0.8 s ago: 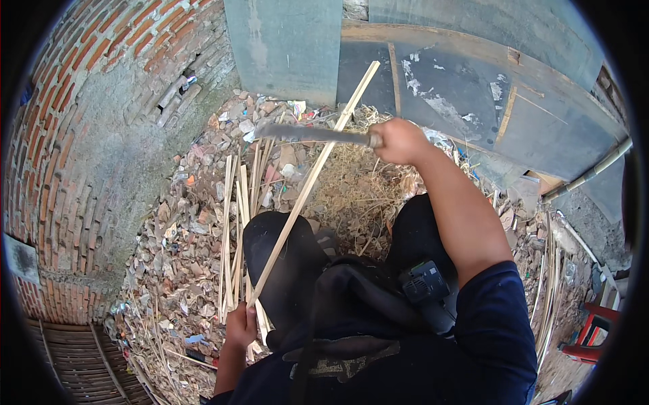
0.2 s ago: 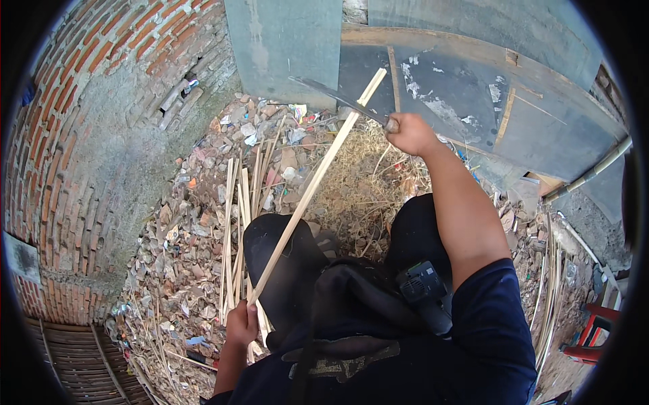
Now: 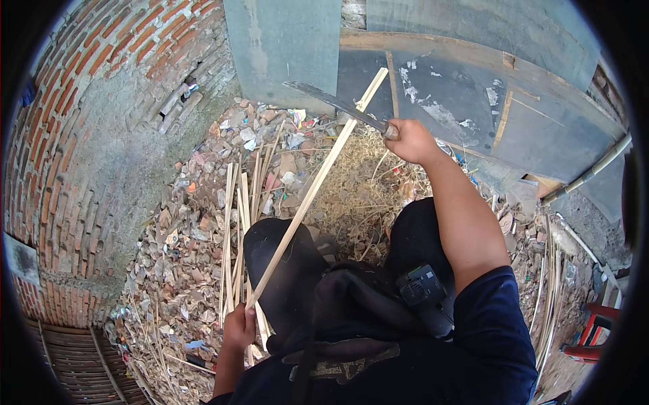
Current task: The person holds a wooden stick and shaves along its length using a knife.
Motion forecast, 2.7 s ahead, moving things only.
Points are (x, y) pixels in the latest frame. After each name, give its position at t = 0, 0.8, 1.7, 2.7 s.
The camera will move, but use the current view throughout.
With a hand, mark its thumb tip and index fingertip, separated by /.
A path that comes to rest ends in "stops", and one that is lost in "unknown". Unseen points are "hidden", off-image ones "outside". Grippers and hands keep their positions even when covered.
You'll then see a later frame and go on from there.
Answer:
long knife with wooden handle: (342, 105) (337, 114) (335, 125) (324, 137)
left hand: (253, 307)/(248, 315) (249, 303)/(247, 297) (254, 309)/(252, 318) (250, 306)/(251, 312)
right hand: (392, 143)/(389, 131) (386, 146)/(387, 130) (390, 154)/(384, 143) (389, 150)/(383, 140)

